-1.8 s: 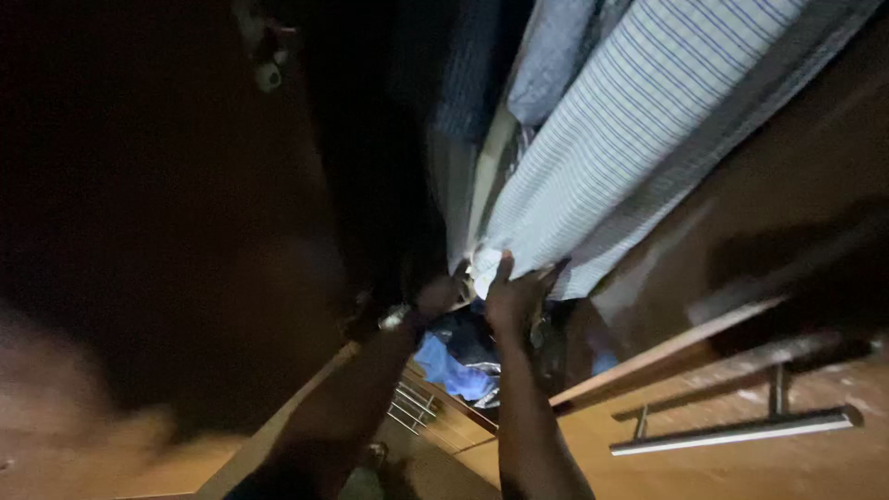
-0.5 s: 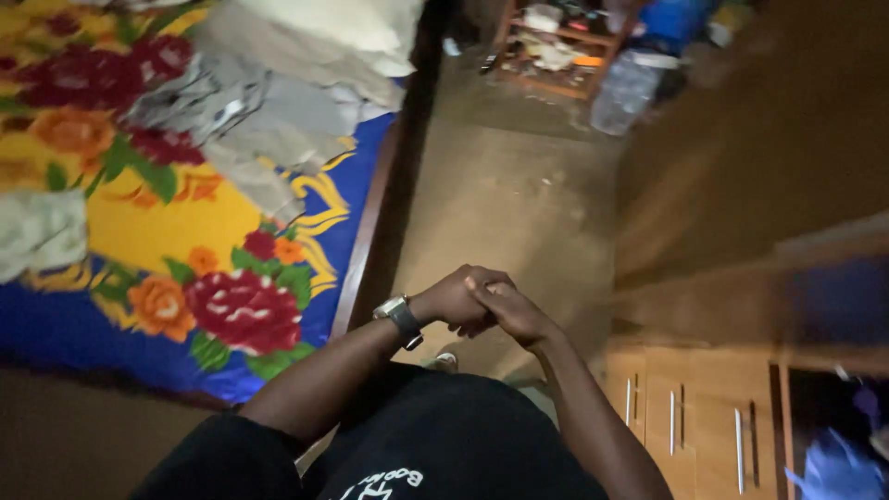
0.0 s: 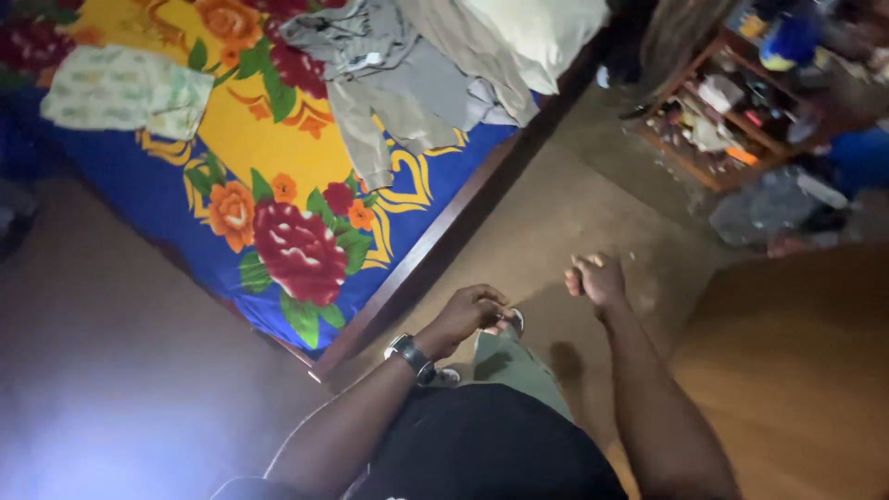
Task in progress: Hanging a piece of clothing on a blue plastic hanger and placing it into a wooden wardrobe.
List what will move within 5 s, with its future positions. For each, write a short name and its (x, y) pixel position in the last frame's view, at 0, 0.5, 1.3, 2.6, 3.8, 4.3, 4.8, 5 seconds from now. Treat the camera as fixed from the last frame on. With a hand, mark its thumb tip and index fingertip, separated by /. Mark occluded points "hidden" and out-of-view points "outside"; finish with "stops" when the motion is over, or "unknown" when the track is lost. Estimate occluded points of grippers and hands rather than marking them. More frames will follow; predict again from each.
blue plastic hanger: hidden hidden hidden outside outside outside outside (486, 41)
left hand: (496, 305)/(505, 303) (507, 238)/(514, 240) (465, 205)/(463, 208) (561, 12)/(556, 17) (543, 67)/(540, 73) (532, 98)/(527, 104) (485, 76)/(480, 82) (439, 47)/(428, 49)
right hand: (573, 257)/(579, 273) (601, 282)/(596, 287) (617, 172)/(623, 173) outside outside outside outside (542, 8)/(527, 12)

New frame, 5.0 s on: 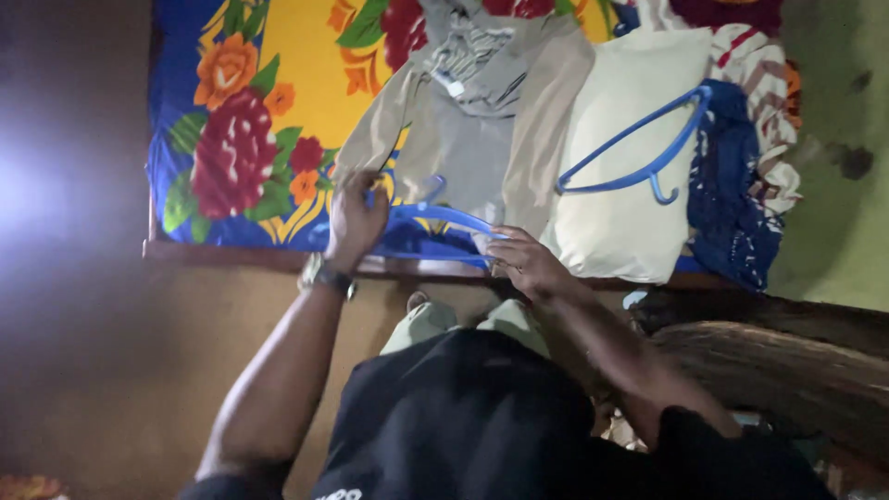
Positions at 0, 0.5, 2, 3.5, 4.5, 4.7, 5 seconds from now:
light gray trousers: (469, 104) (469, 104) (470, 87) (485, 145) (492, 138) (490, 129) (489, 122)
blue plastic hanger: (424, 229) (394, 256) (390, 201) (358, 193) (327, 208) stops
left hand: (382, 187)/(378, 176) (369, 232)/(360, 251) (382, 203)/(385, 219) (339, 184)/(342, 182) (380, 86)/(364, 65) (394, 27)/(376, 8) (440, 11)/outside
right hand: (499, 262)/(488, 249) (492, 254)/(482, 235) (470, 122)/(469, 99) (521, 113)/(518, 120) (619, 114)/(620, 108) (629, 142)/(643, 130) (592, 156)/(599, 129)

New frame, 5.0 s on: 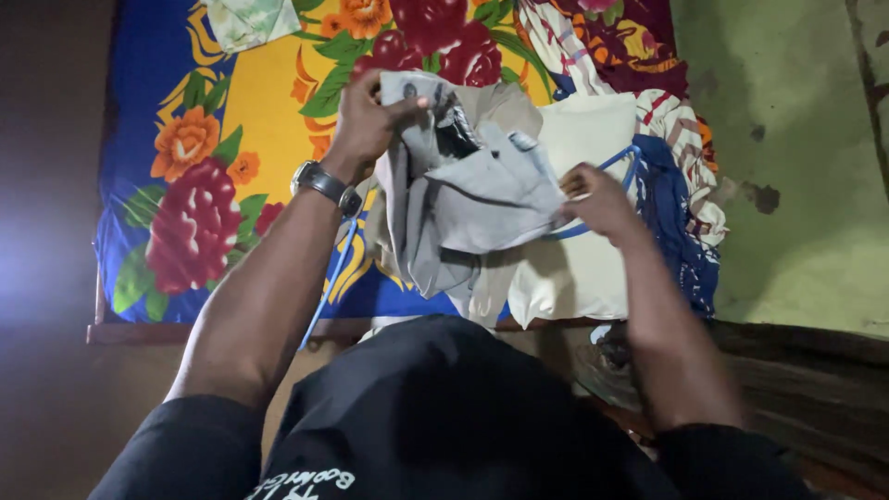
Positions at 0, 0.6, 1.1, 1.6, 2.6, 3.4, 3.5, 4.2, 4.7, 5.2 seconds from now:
light gray trousers: (465, 187) (439, 214) (414, 205) (443, 214) (433, 217) (418, 235) (415, 227) (416, 244) (420, 268) (425, 269)
left hand: (424, 103)/(412, 91) (446, 152)/(438, 140) (352, 135)/(347, 124) (383, 125)/(378, 104) (394, 156)/(383, 133) (407, 195)/(392, 167) (393, 194)/(381, 173) (400, 223)/(384, 210) (429, 243)/(411, 210) (405, 267)/(397, 241)
right hand: (559, 212)/(563, 188) (490, 255)/(499, 204) (503, 225)/(498, 205) (522, 234)/(505, 220) (482, 189)/(473, 188) (449, 231)/(422, 209) (459, 229)/(435, 210) (435, 239)/(432, 223) (426, 242)/(434, 219) (455, 285)/(450, 251)

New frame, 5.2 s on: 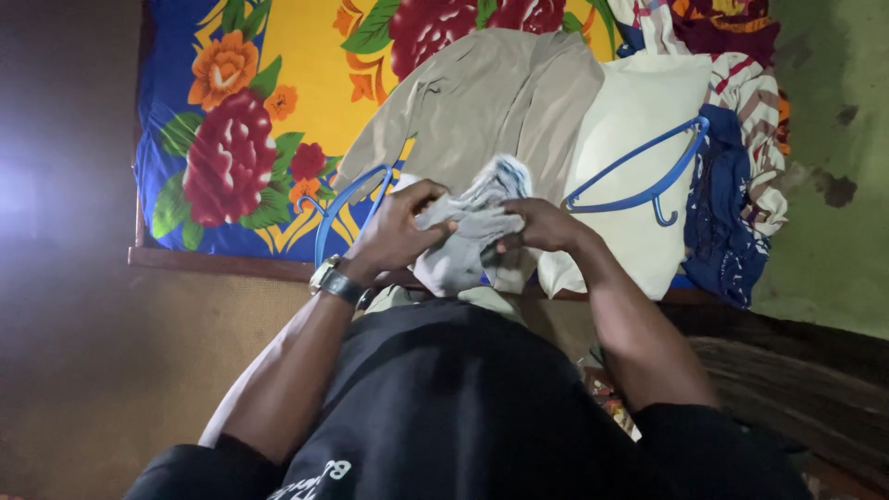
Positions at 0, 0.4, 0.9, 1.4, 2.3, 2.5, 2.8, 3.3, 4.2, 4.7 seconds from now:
light gray trousers: (469, 229) (462, 219) (466, 194) (400, 197) (423, 140) (425, 127) (404, 152) (403, 160) (390, 155) (401, 192)
left hand: (453, 227)/(446, 198) (401, 210)/(394, 183) (424, 212)/(413, 197) (373, 177)/(348, 157) (397, 102)/(391, 96) (375, 79)/(376, 70) (297, 35)/(298, 33) (345, 67)/(343, 60) (371, 100)/(369, 93) (395, 138)/(387, 103)
right hand: (497, 249)/(494, 212) (545, 220)/(543, 203) (528, 153)/(532, 138) (424, 257)/(436, 245) (423, 225)/(439, 194) (445, 223)/(472, 194) (501, 196)/(500, 193) (469, 206)/(477, 194) (409, 177)/(409, 173) (391, 150)/(408, 140)

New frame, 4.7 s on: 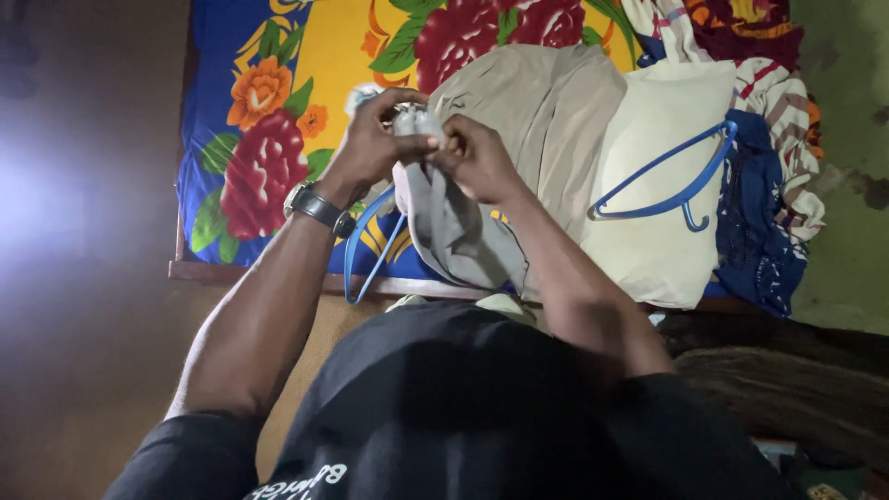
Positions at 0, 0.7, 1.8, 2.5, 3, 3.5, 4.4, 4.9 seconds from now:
light gray trousers: (438, 194) (458, 197) (493, 163) (617, 223) (662, 240) (639, 260) (579, 201) (584, 234)
left hand: (434, 142)/(426, 110) (447, 163)/(436, 134) (432, 39)/(419, 16) (515, 254)/(489, 240) (514, 253)/(512, 238) (508, 186)/(522, 191) (446, 255)/(440, 246) (500, 176)/(486, 156)
right hand: (428, 156)/(444, 145) (455, 158)/(457, 151) (592, 191)/(592, 183) (748, 186)/(756, 189) (859, 232)/(852, 228) outside (734, 171)/(712, 145) (730, 251)/(732, 208)

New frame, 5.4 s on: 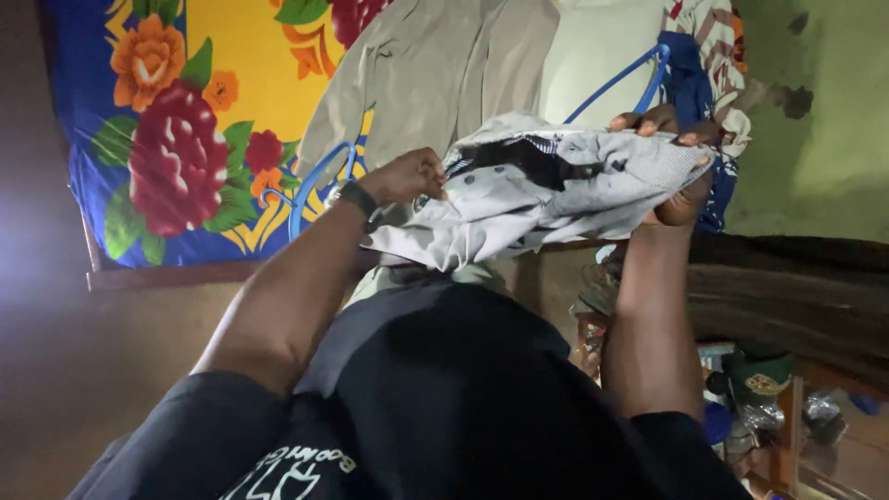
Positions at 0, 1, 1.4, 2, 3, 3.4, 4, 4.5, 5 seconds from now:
light gray trousers: (535, 187) (481, 148) (473, 151) (461, 175) (462, 159) (468, 147) (441, 155) (415, 176) (408, 179)
left hand: (446, 192)/(439, 176) (426, 15)/(410, 19) (435, 30)/outside (483, 100)/(463, 81) outside (458, 7)/outside (430, 24)/(408, 5) (426, 60)/(409, 46) (421, 89)/(385, 71)
right hand: (695, 182)/(684, 161) (654, 124)/(650, 104) (609, 111)/(610, 89) (511, 87)/(503, 77) (558, 182)/(548, 132) (555, 175)/(550, 146) (532, 160)/(478, 135) (465, 152)/(420, 117) (445, 127)/(426, 94)

